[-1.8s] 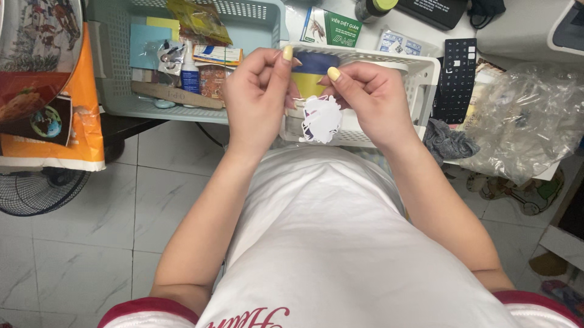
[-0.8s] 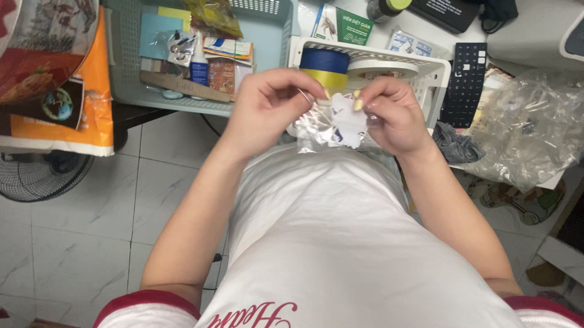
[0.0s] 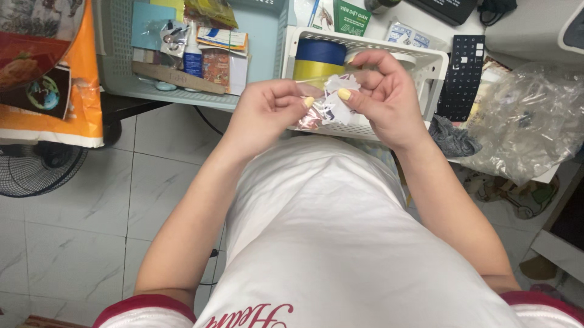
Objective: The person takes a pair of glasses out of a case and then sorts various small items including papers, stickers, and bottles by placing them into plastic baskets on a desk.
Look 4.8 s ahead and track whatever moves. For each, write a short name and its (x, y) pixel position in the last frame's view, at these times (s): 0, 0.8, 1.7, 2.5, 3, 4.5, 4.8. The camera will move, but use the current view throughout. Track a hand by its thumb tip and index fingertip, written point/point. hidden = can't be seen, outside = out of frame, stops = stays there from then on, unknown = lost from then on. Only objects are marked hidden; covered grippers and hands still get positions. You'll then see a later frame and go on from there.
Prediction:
clear bag of white stickers: (330, 102) (351, 104) (369, 92) (373, 90) (369, 92) (363, 81) (363, 81)
left hand: (306, 105)/(320, 95) (314, 116)/(323, 114) (339, 127)/(351, 127) (364, 127)/(361, 109) (364, 130)/(360, 109) (331, 119)/(333, 119) (192, 68)/(181, 65)
right hand: (346, 96)/(355, 61) (375, 121)/(362, 96) (405, 96)/(401, 90) (400, 102)/(393, 81) (380, 109)/(395, 80) (417, 94)/(403, 102) (417, 90)/(407, 90)

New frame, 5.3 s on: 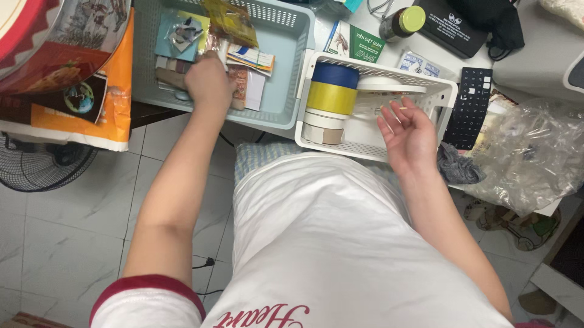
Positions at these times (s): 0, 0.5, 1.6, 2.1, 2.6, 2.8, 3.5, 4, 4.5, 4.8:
yellow plastic packet: (232, 22) (232, 22) (232, 22) (232, 22) (232, 23) (232, 24) (334, 95) outside (435, 177) (427, 198)
large crumpled clear plastic bag: (529, 155) (529, 155) (529, 155) (529, 155) (529, 155) (529, 155) (529, 155) (529, 155) (529, 155) (530, 168)
left hand: (233, 78)/(211, 63) (220, 53)/(220, 15) (255, 76)/(270, 72) (234, 98)/(239, 90) unknown
right hand: (407, 111)/(404, 98) (409, 96)/(429, 65) unknown

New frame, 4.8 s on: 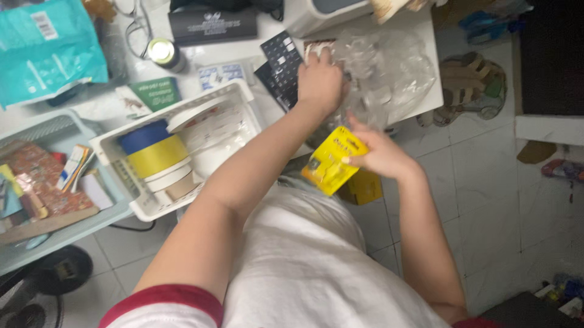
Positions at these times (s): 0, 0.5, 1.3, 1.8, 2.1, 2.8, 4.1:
yellow plastic packet: (335, 160) (395, 85) (368, 81) (350, 86) (337, 90) stops
bundle of orange and white cards: (75, 168) (75, 168) (75, 168) (75, 168) (75, 168) (58, 145) (413, 53)
large crumpled clear plastic bag: (383, 77) (390, 85) (386, 79) (396, 69) (350, 84) stops
left hand: (342, 93)/(345, 74) (334, 100)/(354, 47) (331, 83)/(363, 24) (370, 108)/(380, 59) (252, 127)/(246, 97) (61, 158)/(49, 155) (171, 154)/(176, 145)
right hand: (350, 161)/(342, 139) (401, 97)/(409, 84) (373, 87)/(390, 70) (370, 72)/(372, 64) (428, 70)/(425, 63) unknown

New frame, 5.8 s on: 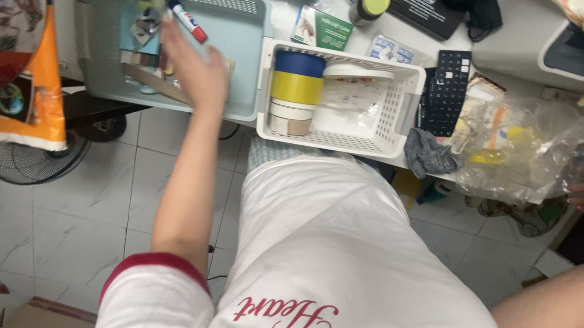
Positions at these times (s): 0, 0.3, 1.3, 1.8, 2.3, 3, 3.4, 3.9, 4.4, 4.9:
orange-brown patterned sticker sheet: (170, 56) (228, 31) (408, 92) (370, 72) (342, 71) (334, 69) (334, 69) (326, 59) (320, 61) (313, 54)
thin white tape roll: (359, 73) (359, 73) (365, 83) (366, 82) (357, 79) (359, 77) (357, 78) (354, 77) (355, 75) (355, 69)
left hand: (209, 48)/(168, 19) (200, 56)/(201, 27) (340, 108)/(351, 79) (333, 91)/(348, 67) (333, 88)/(344, 69) (335, 84)/(337, 78) (336, 84)/(338, 76) (337, 80)/(336, 67) (332, 76)/(333, 62) (344, 78)/(332, 63)

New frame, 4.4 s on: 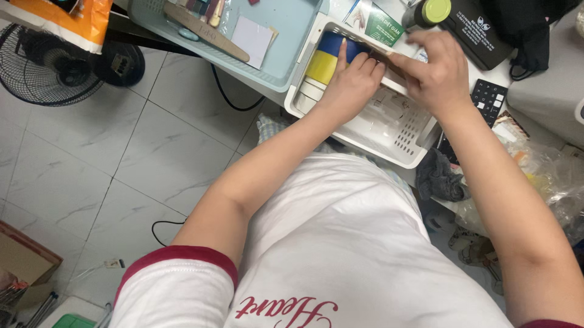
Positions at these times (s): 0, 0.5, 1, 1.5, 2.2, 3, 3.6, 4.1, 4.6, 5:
glue stick with red cap: (254, 2) (254, 2) (254, 2) (254, 2) (252, 1) (426, 144) (430, 117) (430, 114) (442, 110) (442, 110)
small shiny sticker pouch: outside outside outside outside outside outside outside (275, 31) (317, 61) (343, 80)
thin white tape roll: (393, 86) (395, 79) (400, 83) (398, 79) (402, 96) stops
left hand: (373, 79)/(378, 66) (385, 84)/(378, 67) (387, 86)/(379, 70) (388, 84)/(376, 72) (261, 1)/outside (396, 165)/(393, 145) (358, 140)/(357, 126) (299, 81)/(295, 65) outside (312, 75)/(314, 70)
right hand: (403, 68)/(394, 57) (401, 69)/(393, 60) (396, 68)/(383, 58) (410, 71)/(382, 60) (514, 117)/(504, 114) (417, 153)/(430, 144) (432, 124)/(441, 119) (430, 124)/(439, 118) (468, 150)/(480, 138) (486, 155)/(495, 146)

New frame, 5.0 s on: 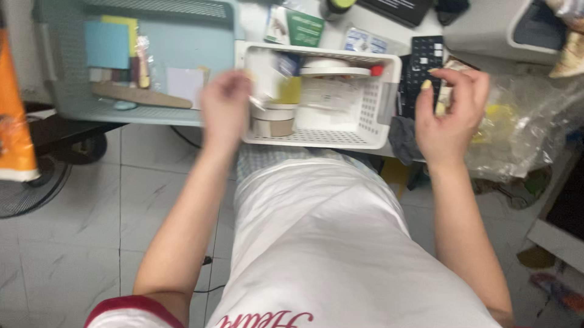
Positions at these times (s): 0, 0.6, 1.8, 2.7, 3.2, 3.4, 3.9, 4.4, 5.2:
small shiny sticker pouch: (267, 77) (363, 90) (381, 95) (374, 87) (374, 87) (374, 87) (374, 87) hidden hidden
blue sticky note pad: (108, 45) (108, 45) (108, 45) (108, 45) (130, 41) (107, 42) (331, 117) (375, 112) (353, 115)
left hand: (244, 82)/(245, 76) (359, 94)/(360, 89) (343, 98)/(345, 96) (229, 70)/(220, 71) (142, 48)/(119, 39) (116, 36)/(125, 40) (306, 126)/(316, 107) (344, 103)/(345, 103) (338, 98)/(338, 99)
right hand: (433, 96)/(436, 85) (403, 123)/(401, 112) (386, 104)/(392, 110) (381, 108)/(388, 104) (385, 103)/(387, 96) (382, 102)/(385, 97) (334, 132)/(337, 93) (386, 119)/(378, 104) (365, 123)/(368, 121)

